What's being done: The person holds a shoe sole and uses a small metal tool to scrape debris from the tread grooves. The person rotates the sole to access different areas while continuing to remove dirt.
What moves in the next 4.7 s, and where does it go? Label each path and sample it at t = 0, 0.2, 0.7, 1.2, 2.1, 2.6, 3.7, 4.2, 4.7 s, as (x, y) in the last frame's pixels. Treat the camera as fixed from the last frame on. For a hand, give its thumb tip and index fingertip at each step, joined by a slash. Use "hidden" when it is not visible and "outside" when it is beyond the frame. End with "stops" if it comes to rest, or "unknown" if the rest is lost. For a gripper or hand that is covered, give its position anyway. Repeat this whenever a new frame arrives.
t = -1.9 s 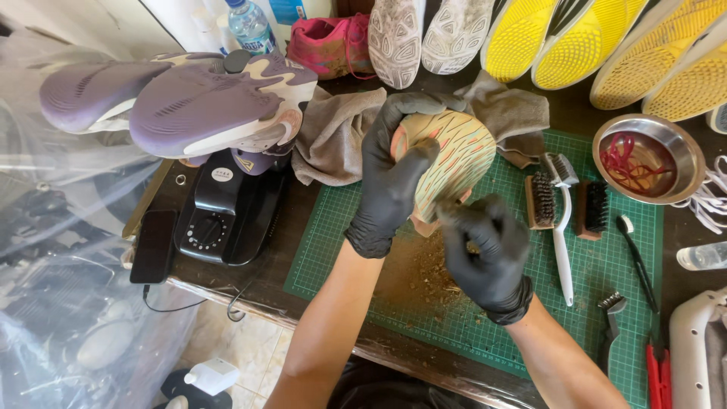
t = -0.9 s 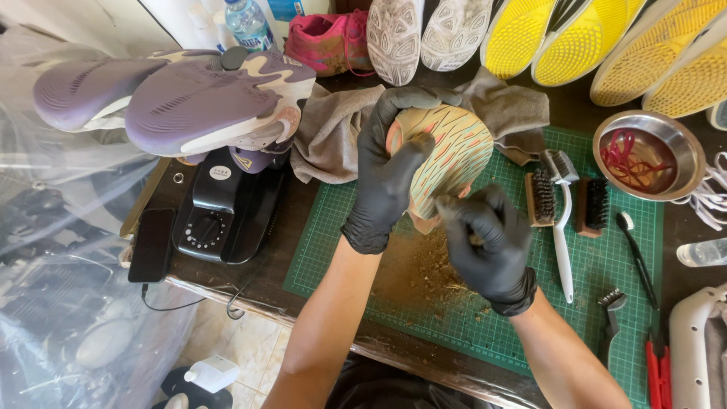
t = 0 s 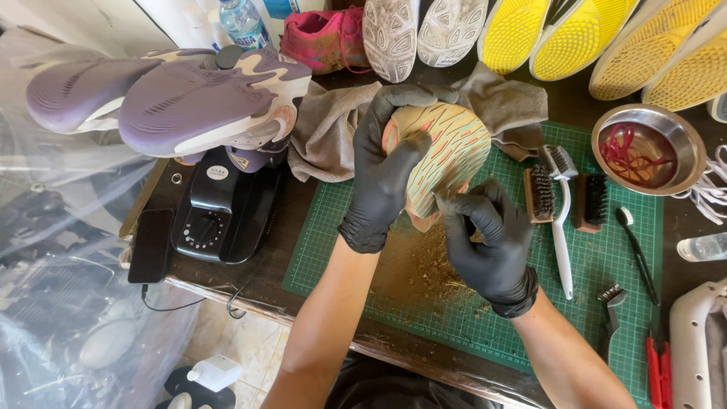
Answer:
small thin metal pick: (436, 197) (437, 198) (434, 199) (429, 203) (433, 201) (430, 203) (427, 202) stops
right hand: (445, 199)/(439, 198) (445, 201)/(442, 202) (444, 203)/(437, 203) (439, 210)/(432, 208) (444, 209)/(435, 203) (446, 208)/(435, 207) (439, 207)/(433, 207) stops

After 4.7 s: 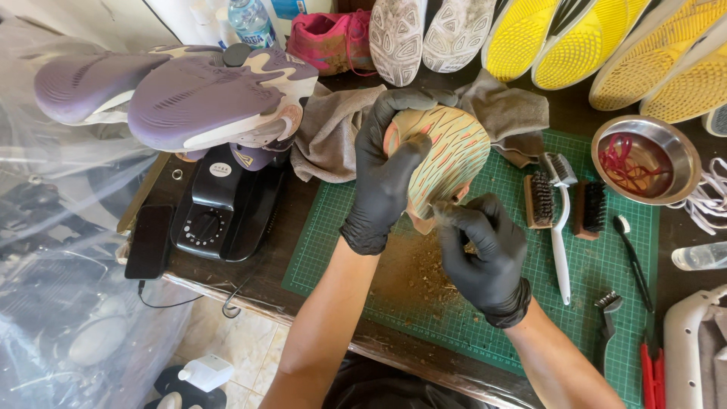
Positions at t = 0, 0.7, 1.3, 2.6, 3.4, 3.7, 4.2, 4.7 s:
small thin metal pick: (432, 206) (423, 216) (430, 208) (426, 209) (429, 209) (445, 195) (425, 217) (433, 208)
right hand: (446, 212)/(436, 210) (440, 218)/(429, 220) (449, 213)/(433, 215) (444, 216)/(432, 212) (439, 212)/(438, 221) (457, 199)/(449, 201) (436, 219)/(431, 227) (445, 210)/(440, 215)

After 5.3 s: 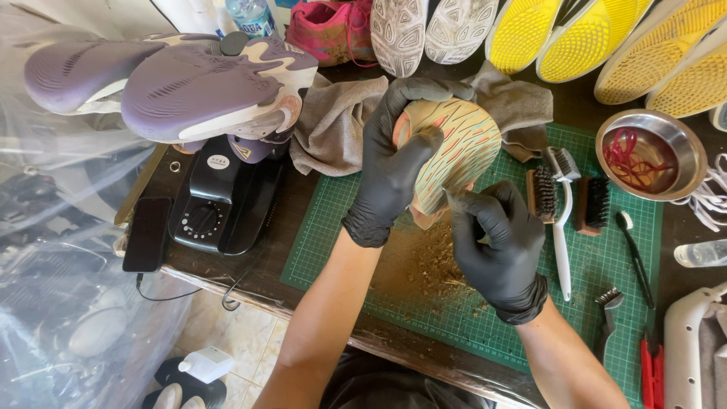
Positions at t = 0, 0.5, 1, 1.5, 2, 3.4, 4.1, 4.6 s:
small thin metal pick: (446, 191) (422, 211) (428, 208) (448, 188) (420, 214) (510, 167) (505, 162) (465, 171)
left hand: (440, 124)/(440, 85) (426, 122)/(427, 89) (427, 118)/(426, 81) (437, 127)/(435, 85) (427, 120)/(423, 80) (441, 211)/(435, 90) (433, 92)/(442, 75) (439, 108)/(449, 92)
right hand: (459, 197)/(454, 202) (436, 216)/(428, 217) (438, 210)/(433, 214) (462, 192)/(454, 193) (432, 213)/(424, 217) (517, 175)/(520, 171) (517, 164)/(512, 159) (474, 176)/(471, 170)

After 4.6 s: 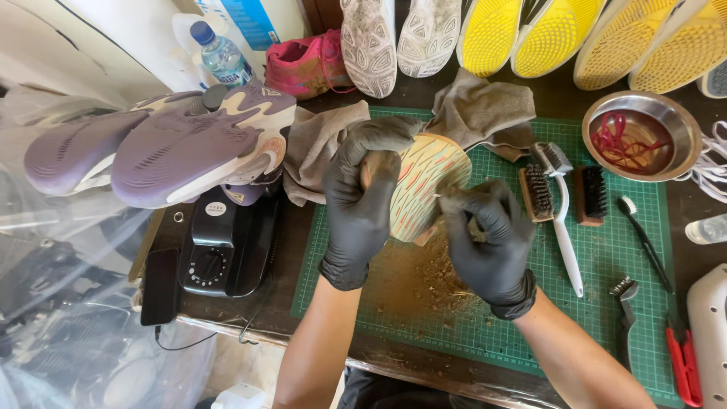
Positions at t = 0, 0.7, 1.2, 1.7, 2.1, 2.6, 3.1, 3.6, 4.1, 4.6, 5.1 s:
shoe with cream and orange patterned sole: (421, 185) (427, 183) (434, 185) (435, 185) (415, 179) (421, 182) (420, 181) (420, 184) (421, 189) (423, 189) (403, 192)
small thin metal pick: (438, 195) (443, 198) (444, 199) (447, 199) (447, 190) (440, 192) (449, 184) (447, 187) (466, 174) (474, 168) (470, 175)
left hand: (396, 145)/(403, 130) (403, 149)/(407, 139) (414, 151)/(421, 138) (416, 152)/(422, 139) (399, 140)/(389, 125) (410, 147)/(404, 131) (407, 146)/(404, 130) (406, 150)/(400, 131) (411, 156)/(407, 137) (412, 159)/(409, 137) (390, 159)/(389, 135)
right hand: (449, 199)/(444, 194) (450, 200)/(447, 204) (451, 203)/(448, 200) (458, 204)/(451, 201) (454, 192)/(453, 193) (446, 194)/(443, 193) (459, 183)/(455, 181) (455, 189)/(453, 188) (467, 174)/(465, 176) (483, 169)/(480, 173) (472, 172)/(470, 178)

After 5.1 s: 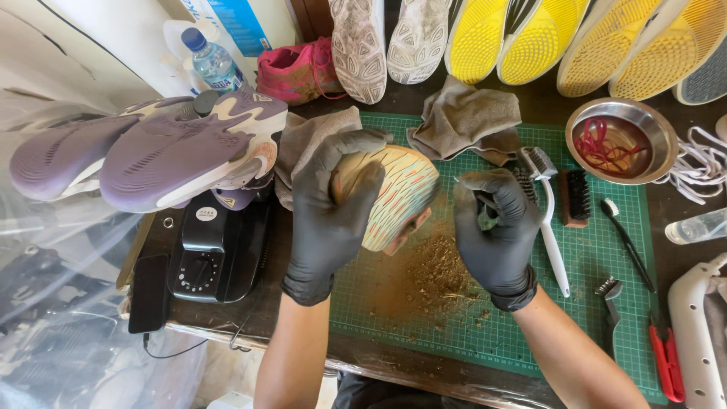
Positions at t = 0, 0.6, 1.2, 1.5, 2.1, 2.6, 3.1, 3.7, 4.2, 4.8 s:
small thin metal pick: (457, 178) (440, 183) (436, 185) (441, 185) (450, 200) (441, 212) (446, 211) (442, 210) (452, 212) (447, 211)
left hand: (379, 162)/(377, 140) (388, 169)/(390, 147) (384, 176)/(386, 156) (390, 175)/(390, 154) (388, 175)/(390, 156) (399, 177)/(406, 159) (396, 181)/(405, 162) (391, 179)/(401, 166) (383, 179)/(392, 172) (388, 181)/(395, 163)
right hand: (459, 176)/(457, 181) (447, 187)/(444, 190) (444, 187)/(440, 189) (448, 186)/(444, 187) (461, 202)/(455, 203) (449, 206)/(442, 208) (454, 212)/(453, 213) (451, 214)/(448, 214) (463, 218)/(462, 216) (457, 216)/(457, 216)

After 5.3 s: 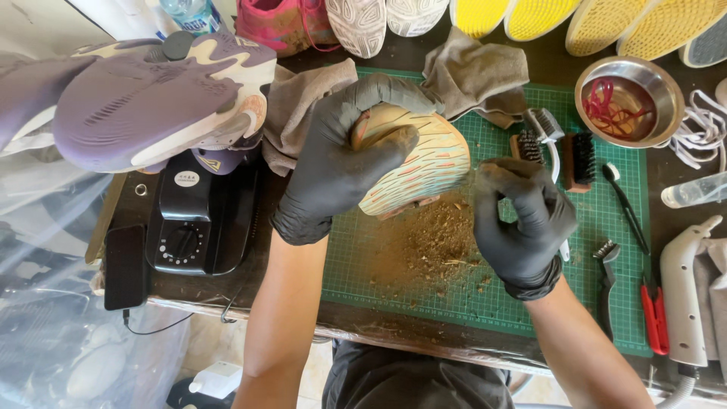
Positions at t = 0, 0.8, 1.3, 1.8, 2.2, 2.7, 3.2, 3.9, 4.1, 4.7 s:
shoe with cream and orange patterned sole: (417, 158) (417, 161) (404, 136) (403, 131) (404, 148) (416, 159) stops
small thin metal pick: (474, 172) (464, 174) (470, 193) (475, 212) (467, 158) (476, 150) (467, 155) (474, 156) (471, 156) (468, 157)
left hand: (415, 130)/(421, 107) (414, 128)/(421, 112) (394, 84)/(403, 64) (398, 82)/(406, 64) (396, 100)/(393, 94) (417, 112)/(410, 89) (427, 113)/(423, 91) (420, 118)/(415, 104) (423, 118)/(420, 101) (418, 117)/(414, 97)
right hand: (486, 172)/(486, 178) (472, 173)/(473, 179) (431, 187)/(431, 188) (358, 210)/(373, 222) (477, 160)/(477, 162) (481, 147)/(479, 150) (472, 152)/(468, 157) (479, 157)/(477, 156) (478, 156)/(474, 161) (472, 157)/(469, 161)

